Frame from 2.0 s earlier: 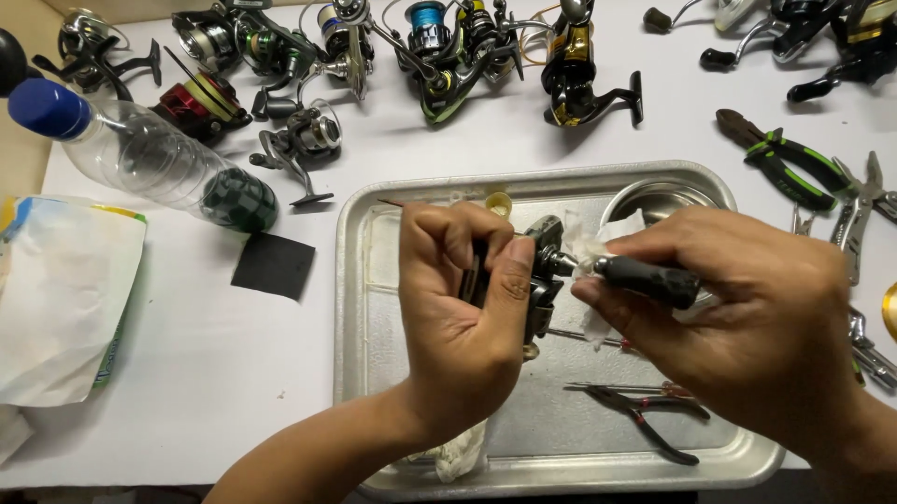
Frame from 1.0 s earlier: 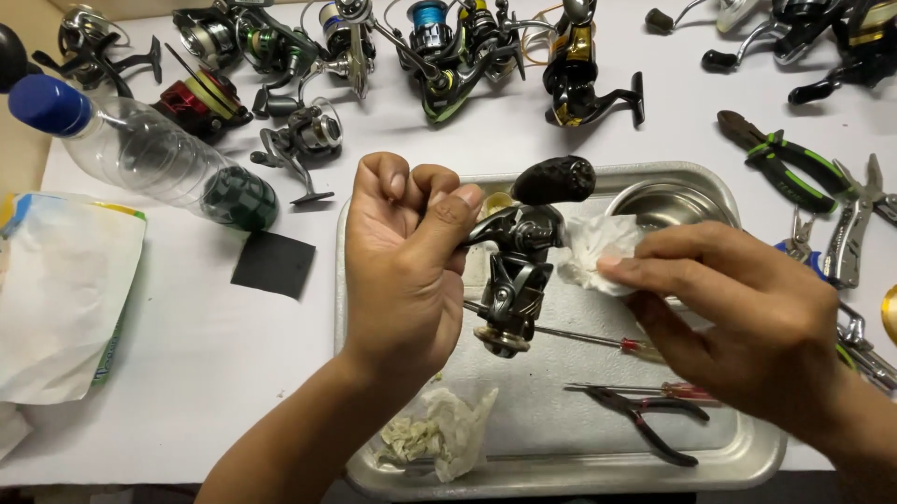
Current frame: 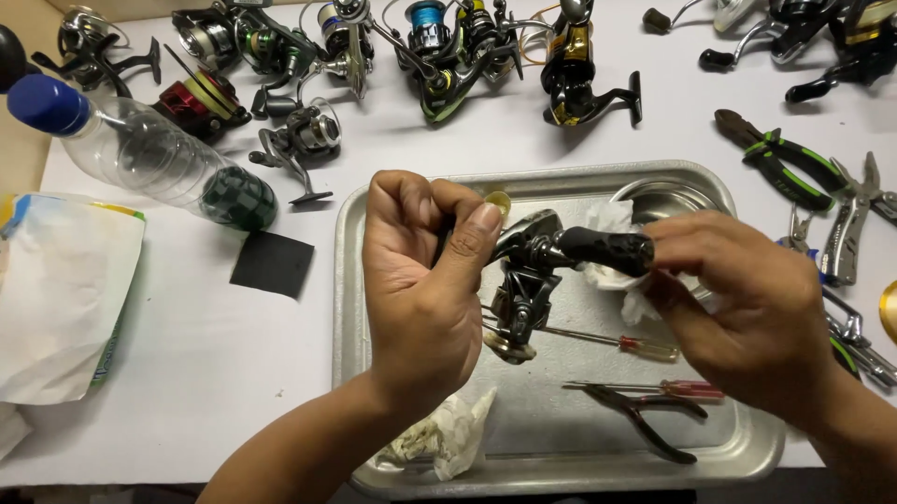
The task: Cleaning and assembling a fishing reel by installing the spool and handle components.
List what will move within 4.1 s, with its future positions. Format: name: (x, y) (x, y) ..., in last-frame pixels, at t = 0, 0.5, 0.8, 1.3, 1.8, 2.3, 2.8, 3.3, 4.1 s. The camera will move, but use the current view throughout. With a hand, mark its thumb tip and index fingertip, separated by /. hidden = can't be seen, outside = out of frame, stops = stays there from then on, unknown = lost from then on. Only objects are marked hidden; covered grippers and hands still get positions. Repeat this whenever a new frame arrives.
black spinning reel with bronze spool: (524, 284) (547, 313) (541, 289) (545, 269) (561, 305) (550, 294) (569, 315) (557, 317) (535, 321)
crumpled white tissue: (611, 245) (609, 223) (600, 272) (547, 300) (620, 242) (616, 239) (552, 254) (576, 281) (544, 288)
left hand: (487, 215)/(429, 222) (496, 216)/(438, 216) (472, 204)/(418, 214) (494, 231)/(429, 250) (507, 227)/(445, 229) (487, 211)/(435, 215) (507, 223)/(472, 237) (536, 228)/(506, 259) (522, 256)/(539, 217)
right hand: (636, 278)/(635, 268) (603, 271)/(597, 262) (594, 287)/(591, 275) (569, 335)/(538, 312) (635, 275)/(620, 258) (631, 251)/(618, 244) (570, 237)/(592, 266) (607, 253)/(622, 291) (565, 305)/(550, 296)

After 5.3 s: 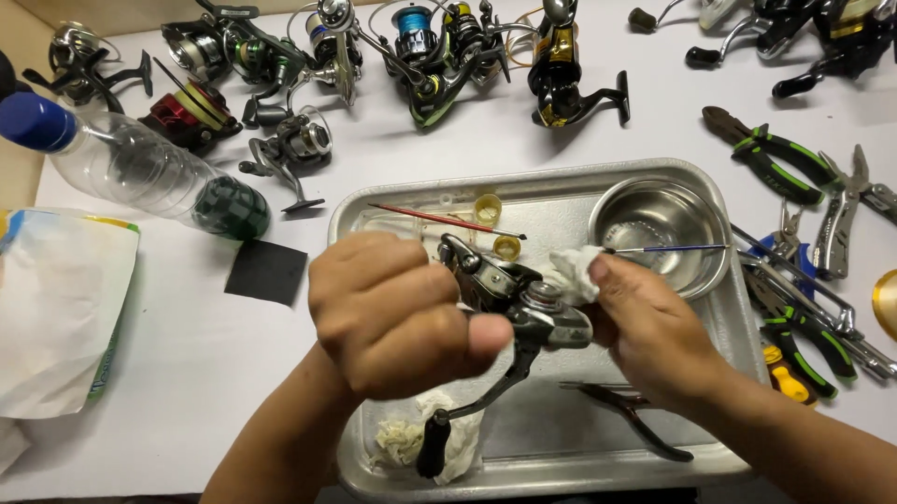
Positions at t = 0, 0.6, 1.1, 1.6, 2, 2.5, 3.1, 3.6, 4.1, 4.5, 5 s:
black spinning reel with bronze spool: (516, 301) (569, 212) (572, 206) (550, 218) (538, 245) (533, 209) (549, 227) (563, 227) (578, 221) (553, 231) (550, 236)
crumpled white tissue: (575, 273) (622, 158) (631, 182) (625, 209) (567, 203) (522, 301) (604, 251) (582, 257) (554, 274) (621, 231) (591, 225)
left hand: (507, 330)/(435, 336) (528, 253)/(450, 186) (558, 252)/(549, 190) (519, 223)/(536, 212) (533, 232)/(559, 230) (472, 212)/(482, 204) (504, 224)/(515, 224) (529, 241)/(541, 240) (519, 247)/(528, 239) (522, 234)/(504, 239) (522, 239)/(505, 245)
right hand: (593, 264)/(553, 277) (619, 190)/(567, 182) (606, 210)/(602, 174) (619, 218)/(631, 188) (576, 214)/(575, 201) (532, 328)/(536, 313) (617, 239)/(630, 249) (603, 281)/(608, 278) (595, 339)/(575, 316) (628, 251)/(635, 250) (584, 259)/(587, 263)

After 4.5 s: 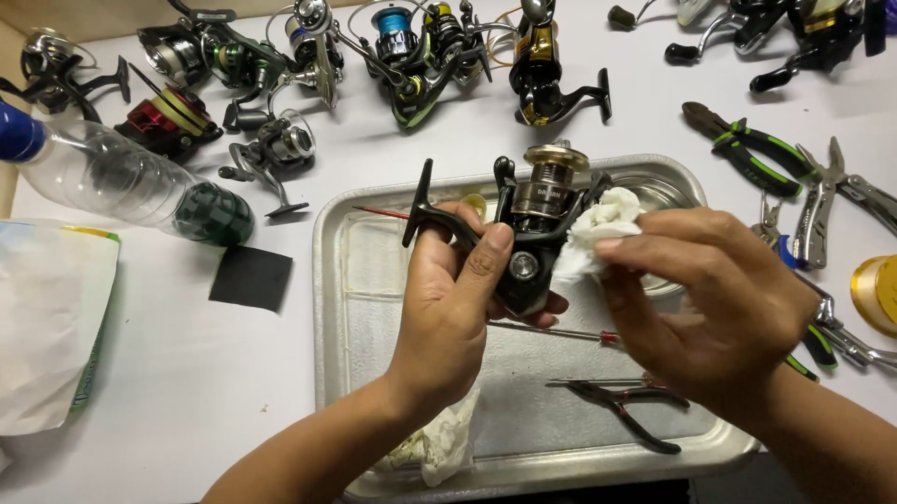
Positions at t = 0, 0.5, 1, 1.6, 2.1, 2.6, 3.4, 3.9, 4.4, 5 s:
black spinning reel with bronze spool: (533, 231) (530, 236) (528, 219) (499, 194) (477, 205) (469, 222) (503, 235) (507, 239) (507, 226) (485, 239)
crumpled white tissue: (597, 231) (568, 225) (588, 213) (507, 229) (499, 264) (531, 376) (518, 225) (489, 264) (498, 264) (536, 248)
left hand: (502, 235)/(485, 240) (503, 240)/(487, 246) (521, 253)/(495, 244) (470, 236)/(489, 241) (466, 235)/(465, 221) (427, 204)/(490, 220) (464, 220)/(470, 245) (469, 234)/(488, 256) (470, 244)/(473, 247) (429, 209)/(491, 194)
right hand: (604, 251)/(611, 249) (562, 259)/(565, 263) (587, 255)/(571, 243) (530, 290)/(495, 260) (506, 253)/(503, 224) (570, 393)/(542, 363) (537, 245)/(527, 232) (518, 275)/(512, 265) (523, 308)/(510, 285) (538, 256)/(544, 258)

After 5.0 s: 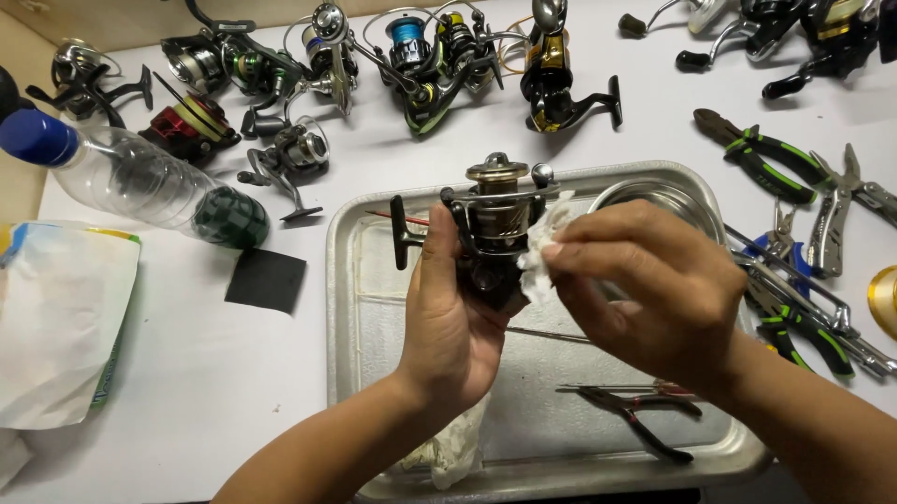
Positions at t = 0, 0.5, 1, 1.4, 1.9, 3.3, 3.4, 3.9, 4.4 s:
black spinning reel with bronze spool: (493, 241) (487, 241) (473, 233) (474, 233) (488, 233) (525, 265) (523, 267) (504, 247) (510, 230)
crumpled white tissue: (544, 249) (522, 279) (503, 284) (502, 306) (558, 250) (575, 271) (573, 271) (575, 269) (533, 264)
left hand: (439, 212)/(499, 197) (450, 213)/(506, 201) (431, 207)/(508, 190) (430, 212)/(511, 202) (430, 210)/(492, 199) (491, 220)/(476, 270) (498, 222)/(473, 273) (479, 205)/(457, 275) (491, 232)/(487, 211)
right hand: (546, 258)/(551, 260) (533, 282)/(538, 280) (518, 279)/(530, 276) (510, 311)/(522, 310) (573, 248)/(587, 245) (595, 269)/(586, 257) (589, 258)/(592, 246) (580, 289)/(587, 281) (526, 312)/(512, 282)

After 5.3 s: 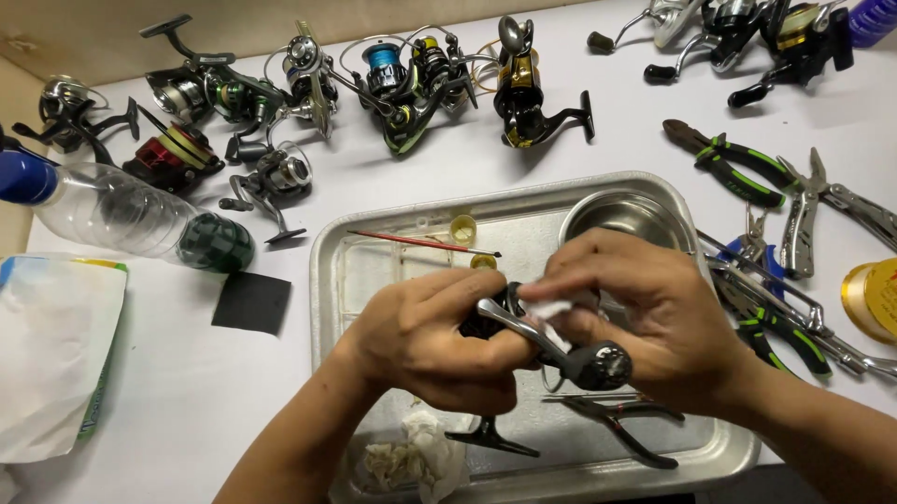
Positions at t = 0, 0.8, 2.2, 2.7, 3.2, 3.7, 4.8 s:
black spinning reel with bronze spool: (512, 329) (536, 340) (493, 268) (478, 237) (479, 241) (460, 239) (445, 264)
crumpled white tissue: (551, 311) (548, 307) (561, 269) (550, 265) (585, 213) (576, 252) (482, 392)
left hand: (510, 366)/(530, 346) (526, 358)/(528, 333) (508, 309)/(455, 296) (473, 243)/(435, 254) (458, 228)/(432, 255) (433, 202)/(428, 237) (411, 268)/(436, 254)
right hand: (547, 313)/(525, 293) (558, 318)/(547, 313) (566, 282)/(569, 263) (559, 284)/(564, 285) (591, 185)/(602, 162) (576, 239)/(593, 223) (524, 369)/(505, 365)

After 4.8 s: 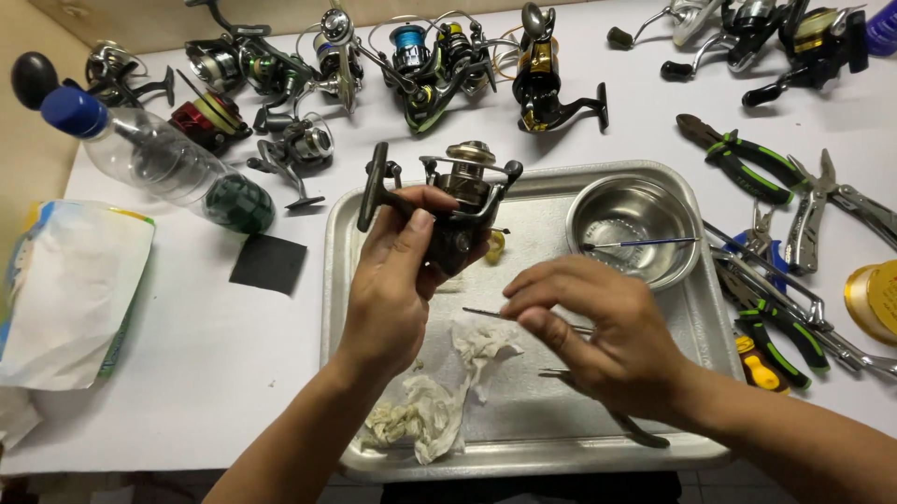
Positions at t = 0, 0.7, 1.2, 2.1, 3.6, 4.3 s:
black spinning reel with bronze spool: (455, 217) (532, 251) (557, 249) (531, 277) (530, 260) (520, 251)
left hand: (424, 218)/(447, 208) (552, 324)/(530, 229) (458, 247)/(454, 227) (448, 255)/(432, 240) (498, 296)/(484, 277) (483, 260)/(492, 250)
right hand: (523, 316)/(505, 316) (546, 289)/(524, 296) (607, 260)/(586, 267) (589, 298)/(571, 305) (589, 294)/(570, 299) (601, 297)/(585, 303)

